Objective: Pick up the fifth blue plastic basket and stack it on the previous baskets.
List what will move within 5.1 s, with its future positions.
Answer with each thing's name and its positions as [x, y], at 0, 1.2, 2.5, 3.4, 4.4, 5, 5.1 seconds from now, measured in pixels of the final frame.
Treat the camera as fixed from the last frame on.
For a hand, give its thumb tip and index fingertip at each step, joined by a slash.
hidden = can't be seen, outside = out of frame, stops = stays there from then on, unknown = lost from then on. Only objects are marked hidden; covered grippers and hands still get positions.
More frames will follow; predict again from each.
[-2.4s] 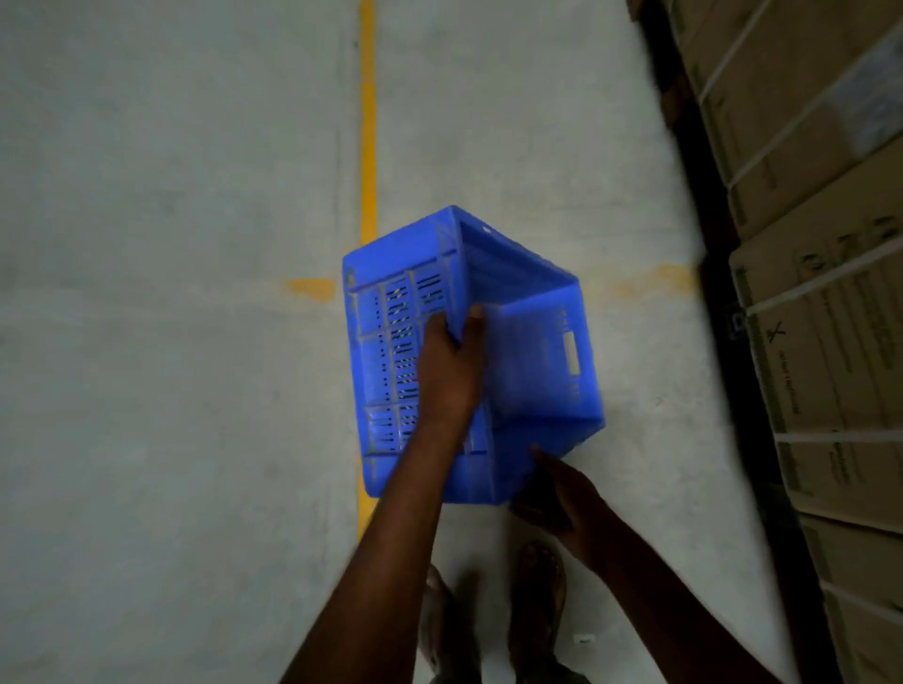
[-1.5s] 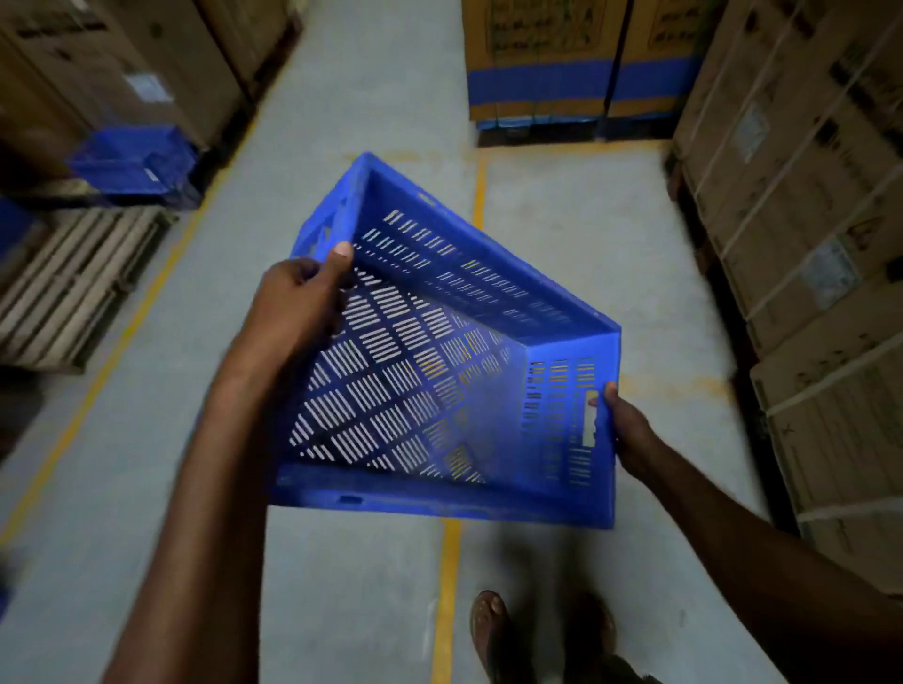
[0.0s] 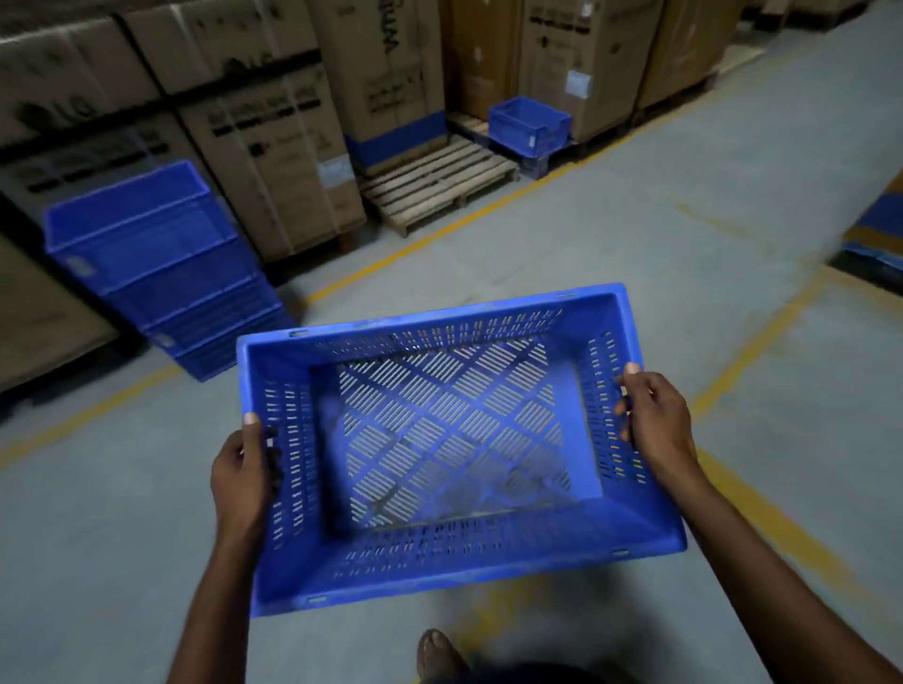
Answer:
blue plastic basket: [451, 444] [191, 272] [120, 180] [105, 160] stops
left hand: [246, 411]/[273, 430] outside/[12, 262] outside/[2, 170] [38, 150]/[40, 153] [62, 175]/[65, 171] stops
right hand: [623, 361]/[607, 384] [242, 177]/[244, 188] [158, 110]/[163, 122] [130, 131]/[132, 133] [129, 154]/[129, 155] [133, 156]/[137, 152] [133, 156]/[138, 153]

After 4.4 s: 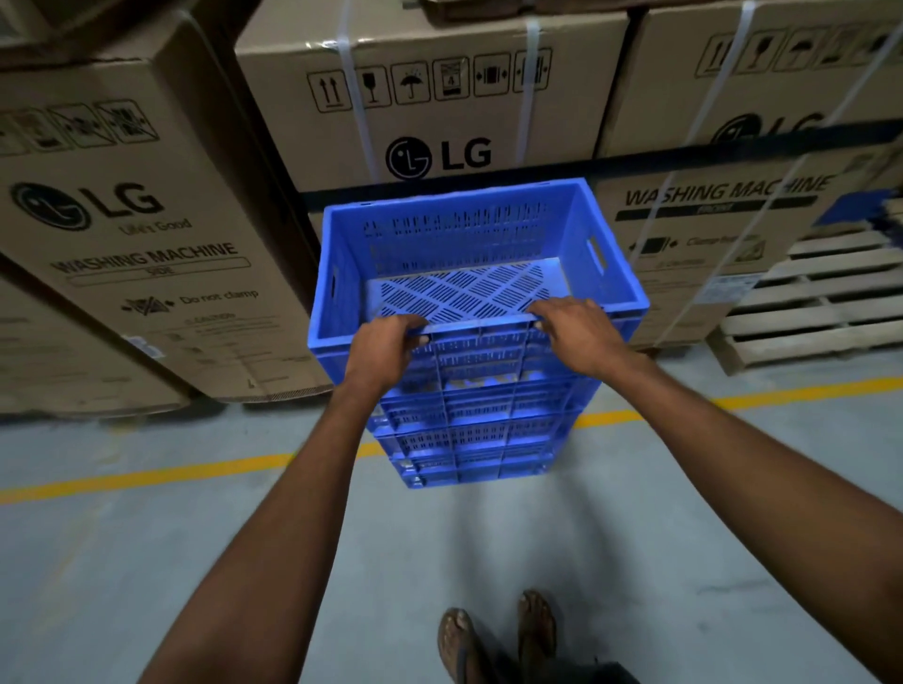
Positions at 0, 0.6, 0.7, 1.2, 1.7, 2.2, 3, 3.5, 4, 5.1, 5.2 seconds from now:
left hand: [419, 333]/[423, 318] [429, 333]/[422, 327] [429, 336]/[418, 335] [428, 337]/[414, 333] [425, 338]/[414, 325] [385, 408]/[372, 353] [419, 400]/[422, 413] [425, 386]/[432, 396] [425, 384]/[433, 393] [443, 411]/[438, 421] [443, 426]/[438, 431]
right hand: [540, 323]/[533, 315] [543, 326]/[548, 313] [543, 327]/[548, 315] [545, 326]/[550, 315] [541, 328]/[544, 310] [577, 391]/[579, 349] [495, 390]/[494, 409] [503, 374]/[496, 386] [541, 373]/[527, 385] [510, 404]/[516, 415] [510, 421]/[518, 433]

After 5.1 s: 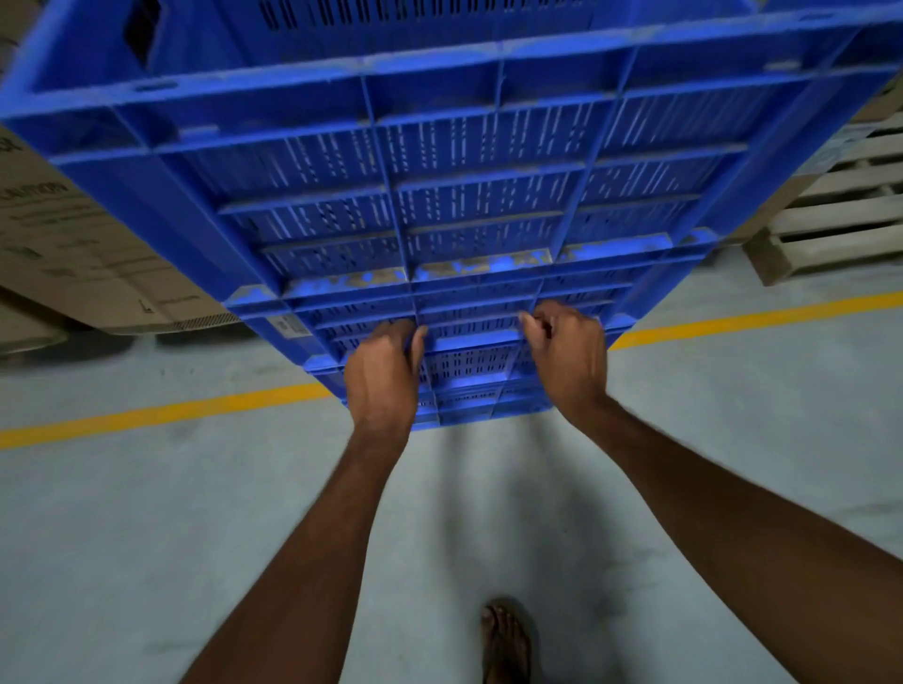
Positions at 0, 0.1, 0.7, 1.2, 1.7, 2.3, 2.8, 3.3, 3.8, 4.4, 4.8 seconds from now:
left hand: [413, 327]/[406, 346] [415, 354]/[407, 363] [426, 369]/[415, 385] [423, 359]/[415, 387] [414, 331]/[403, 340] [212, 292]/[190, 274] [201, 310]/[208, 283] outside outside [205, 45]/outside [145, 46]/outside
right hand: [527, 313]/[537, 331] [525, 343]/[538, 361] [511, 358]/[522, 377] [518, 357]/[523, 372] [536, 293]/[544, 320] [280, 213]/[229, 126] [221, 143]/[179, 71] outside [649, 17]/outside [404, 165]/[371, 68] [456, 194]/[374, 144]

